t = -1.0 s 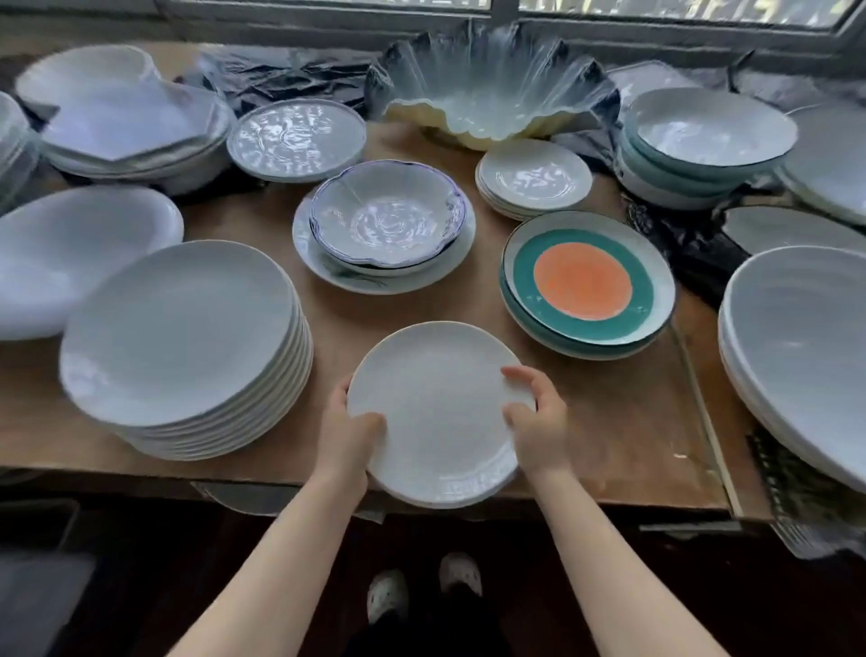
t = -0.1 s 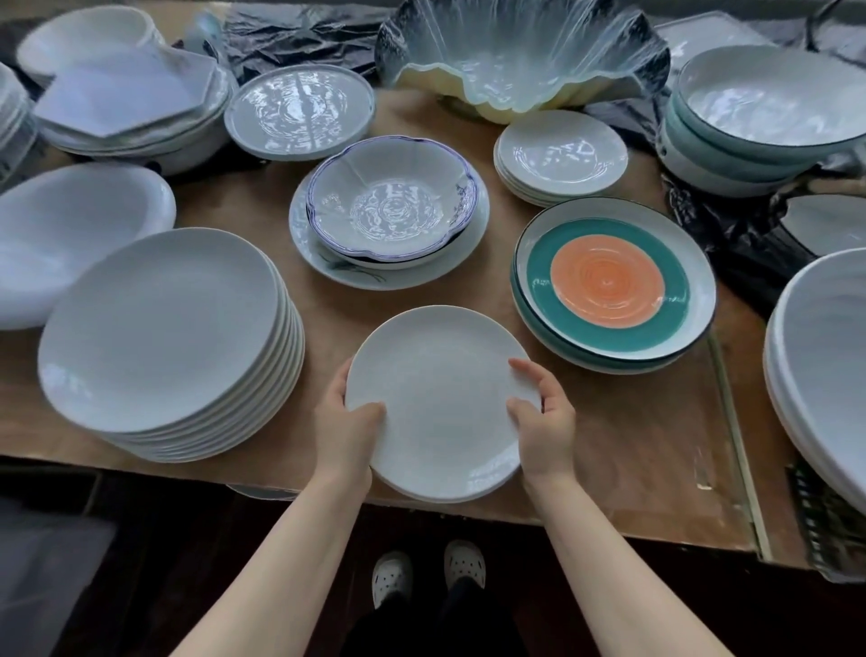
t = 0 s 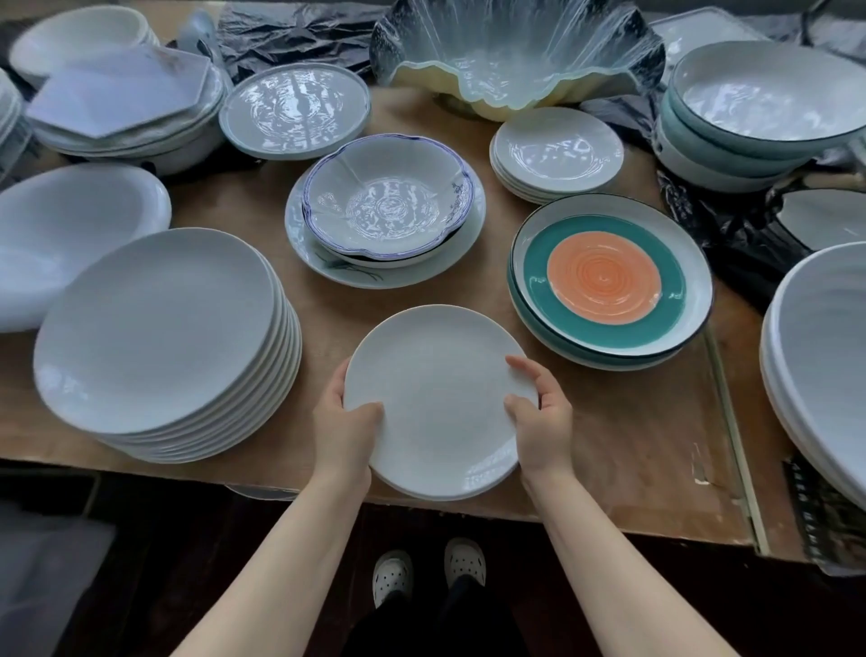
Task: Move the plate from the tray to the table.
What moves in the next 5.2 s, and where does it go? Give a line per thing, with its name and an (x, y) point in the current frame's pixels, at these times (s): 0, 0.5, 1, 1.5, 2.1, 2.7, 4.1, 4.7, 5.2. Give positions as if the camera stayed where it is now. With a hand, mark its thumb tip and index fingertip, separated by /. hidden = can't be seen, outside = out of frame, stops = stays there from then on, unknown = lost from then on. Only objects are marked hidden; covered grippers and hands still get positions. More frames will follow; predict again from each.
small stack of round white plates: (440, 401) (438, 404) (438, 404) (438, 404) (438, 404) (438, 404) (441, 419) (436, 406) (436, 405)
left hand: (379, 409)/(371, 352) (410, 392)/(406, 326) (440, 361)/(428, 299) outside (368, 24)/outside (389, 371)/(385, 343) (389, 482)/(399, 426) (388, 470)/(388, 399) (388, 471)/(393, 406)
right hand: (507, 405)/(503, 362) (504, 397)/(498, 347) (551, 319)/(554, 281) outside outside (491, 385)/(531, 339) (460, 488)/(521, 392) (463, 484)/(525, 400) (466, 480)/(523, 398)

